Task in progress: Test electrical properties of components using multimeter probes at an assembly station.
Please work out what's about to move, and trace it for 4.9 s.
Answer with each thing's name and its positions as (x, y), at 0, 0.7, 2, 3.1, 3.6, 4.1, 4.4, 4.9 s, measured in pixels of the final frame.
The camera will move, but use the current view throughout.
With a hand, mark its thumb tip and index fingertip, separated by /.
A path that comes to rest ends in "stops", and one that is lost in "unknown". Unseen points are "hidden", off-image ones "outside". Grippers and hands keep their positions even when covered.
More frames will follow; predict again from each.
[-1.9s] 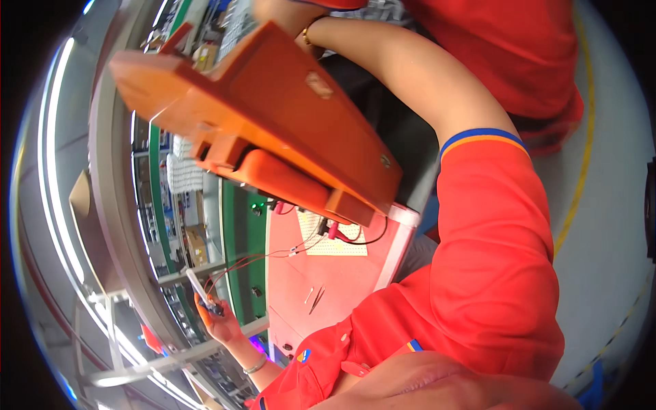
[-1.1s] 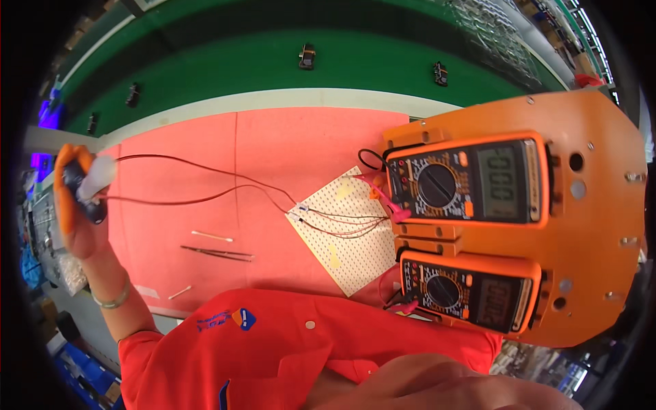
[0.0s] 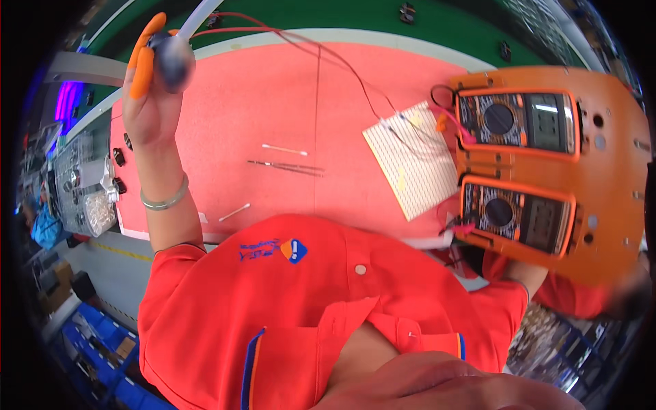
wired test fixture with translucent tube: (170, 55) (229, 76) (305, 4) (311, 9) (310, 7) (300, 2) stops
small black component with LED: (172, 74) (215, 71) (291, 6) (300, 9) (299, 6) (290, 4) outside (289, 6)
small black component with LED: (158, 48) (158, 48) (158, 48) (264, 13) (275, 5) outside (273, 0) (278, 1)
left hand: (137, 69)/(163, 28) (206, 66)/(229, 34) (286, 7)/outside (270, 3)/outside (268, 4)/outside (261, 4)/outside (264, 5)/outside (273, 9)/(284, 0)
right hand: (611, 194)/(616, 180) (583, 276)/(587, 261) (307, 2)/outside (312, 3)/outside (310, 3)/outside (295, 4)/outside (294, 4)/outside (301, 2)/(300, 2)

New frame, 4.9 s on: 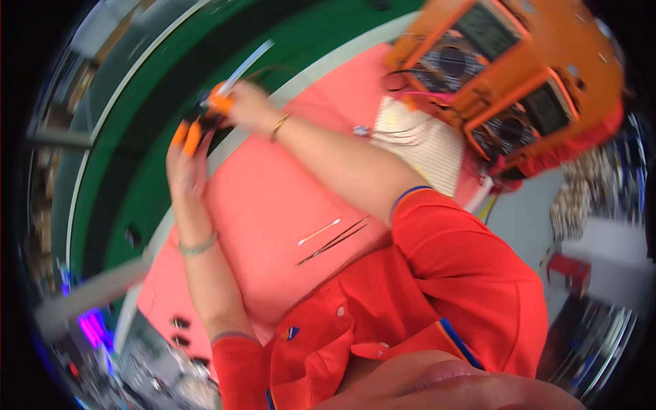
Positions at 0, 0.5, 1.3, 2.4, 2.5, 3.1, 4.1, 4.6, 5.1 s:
wired test fixture with translucent tube: (210, 102) (208, 106) (235, 69) (230, 76) (225, 84) (213, 91) (235, 73) (243, 63) (222, 87)
small black component with LED: (206, 114) (208, 107) (202, 99) (205, 111) (202, 125) (193, 124) (196, 104) (298, 32) (298, 32)
small black component with LED: (195, 119) (201, 136) (213, 89) (207, 92) (208, 96) (212, 103) (211, 92) (218, 86) (217, 91)
small black component with LED: (133, 237) (133, 237) (133, 237) (133, 237) (133, 237) (133, 237) (133, 237) (133, 237) (155, 156)
left hand: (195, 128)/(197, 113) (202, 122)/(199, 113) (186, 114)/(187, 98) (194, 116)/(193, 104) (195, 127)/(196, 116) (187, 129)/(189, 120) (181, 124)/(178, 108) (201, 99)/(183, 90) (159, 163)/(151, 153)
right hand: (213, 103)/(211, 103) (217, 109)/(214, 102) (238, 69)/(238, 60) (230, 78)/(228, 68) (226, 85)/(224, 74) (212, 93)/(207, 91) (237, 71)/(231, 68) (243, 66)/(239, 60) (219, 92)/(223, 75)

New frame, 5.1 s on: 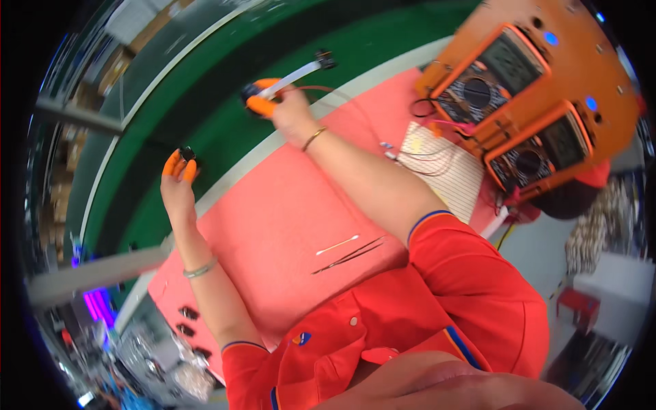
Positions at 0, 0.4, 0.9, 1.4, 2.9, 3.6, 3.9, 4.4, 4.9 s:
wired test fixture with translucent tube: (255, 97) (249, 103) (240, 119) (246, 111) (261, 94) (281, 79) (252, 97) (249, 101) (253, 105)
small black component with LED: (251, 102) (237, 109) (229, 125) (240, 115) (245, 103) (279, 89) hidden hidden hidden
small black component with LED: (188, 156) (232, 130) (250, 136) (222, 151) (238, 113) (263, 96) (247, 104) (246, 106) (244, 119)
small black component with LED: (133, 247) (133, 247) (133, 247) (133, 247) (133, 247) (133, 247) (159, 205) (231, 124) (217, 142)
left hand: (188, 162)/(181, 151) (223, 137)/(223, 124) (234, 138)/(235, 124) (226, 137)/(227, 126) (219, 139)/(209, 114) (253, 110)/(241, 104) (159, 219)/(147, 208) (223, 134)/(223, 121) (227, 137)/(226, 125)
right hand: (252, 102)/(257, 86) (245, 112)/(248, 97) (241, 120)/(238, 113) (248, 109)/(244, 104) (261, 97)/(259, 87) (278, 81)/(282, 72) (250, 100)/(251, 89) (247, 107)/(250, 93) (251, 104)/(247, 104)

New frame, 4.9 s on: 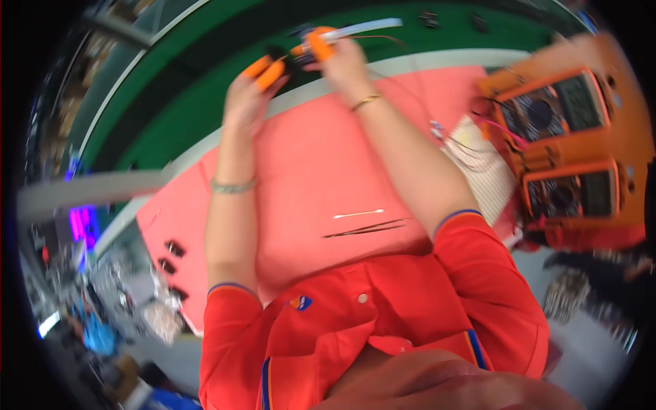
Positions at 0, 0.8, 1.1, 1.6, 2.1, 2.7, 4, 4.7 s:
wired test fixture with translucent tube: (310, 43) (322, 38) (320, 35) (341, 34) (315, 37) (297, 46) (321, 32) (335, 32)
small black component with LED: (298, 53) (283, 46) (278, 39) (389, 25) stops
small black component with LED: (278, 58) (289, 48) (290, 45) (317, 41) (325, 36) (308, 50) (251, 55) (273, 46)
small black component with LED: (129, 171) (129, 171) (129, 171) (129, 171) (174, 100) (358, 57) (284, 46) (309, 39)
left hand: (271, 68)/(272, 57) (268, 62)/(268, 37) (264, 50)/(269, 33) (250, 59)/(236, 43) (169, 109)/(164, 98) (274, 64)/(278, 53) (256, 52)/(251, 40) (262, 50)/(267, 37)
right hand: (309, 41)/(303, 41) (321, 38)/(320, 29) (323, 35)/(322, 26) (340, 33)/(338, 27) (312, 38)/(318, 29) (298, 48)/(302, 40) (321, 34)/(314, 27) (334, 27)/(326, 22)

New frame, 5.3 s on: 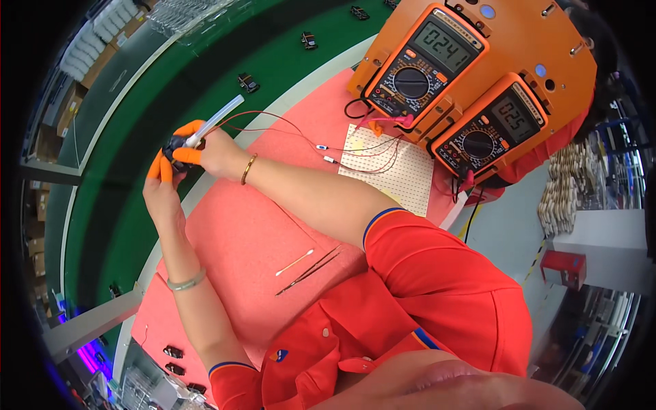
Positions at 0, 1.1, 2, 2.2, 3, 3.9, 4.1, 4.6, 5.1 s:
wired test fixture with translucent tube: (181, 149) (180, 157) (206, 125) (201, 126) (194, 131) (191, 135) (182, 147) (175, 161) (175, 161)
small black component with LED: (173, 156) (176, 163) (160, 167) (154, 166) (241, 101) stops
small black component with LED: (115, 290) (115, 290) (115, 290) (115, 290) hidden (148, 190) (163, 171) (166, 166) (169, 167)
left hand: (169, 160)/(171, 148) (173, 169)/(170, 160) (152, 171)/(154, 154) (152, 171)/(155, 157) (131, 252)/(123, 241) (163, 158)/(155, 144) (170, 164)/(156, 148) (166, 168)/(156, 155) (167, 167)/(156, 159)
right hand: (180, 154)/(179, 136) (178, 164)/(178, 158) (206, 117)/(205, 120) (202, 118)/(201, 121) (200, 128)/(194, 126) (194, 128)/(184, 133) (192, 131)/(179, 138) (177, 175)/(170, 148) (178, 185)/(169, 154)

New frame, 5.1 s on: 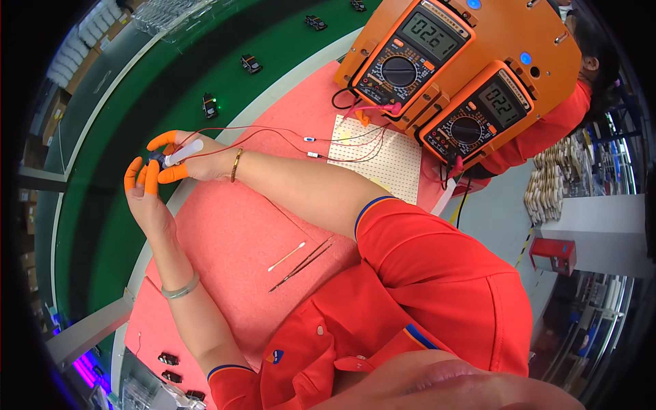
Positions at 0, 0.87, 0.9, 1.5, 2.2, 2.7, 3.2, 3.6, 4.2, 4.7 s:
wired test fixture with translucent tube: (161, 160) (167, 149) (165, 150) (191, 117) (190, 114) (187, 115) (177, 126) (146, 198) (150, 171) (152, 169)
small black component with LED: (155, 164) (159, 159) (158, 159) (116, 199) (140, 311) stops
small black component with LED: (196, 395) (196, 395) (196, 395) (196, 395) (196, 395) (196, 395) (155, 374) (133, 237) (146, 181) (146, 179)
left hand: (153, 166)/(141, 158) (153, 166)/(142, 156) (152, 166)/(142, 157) (143, 164)/(144, 144) (153, 204)/(140, 198) (197, 392)/(186, 398) (168, 392)/(155, 376) (138, 253)/(129, 237) (154, 196)/(142, 188) (156, 195)/(140, 189)
right hand: (165, 184)/(154, 152) (167, 151)/(166, 145) (167, 151)/(166, 145) (195, 108)/(193, 111) (194, 110)/(187, 114) (189, 112)/(183, 114) (180, 119)/(174, 123) (146, 200)/(138, 187) (150, 176)/(145, 163) (152, 166)/(147, 157)

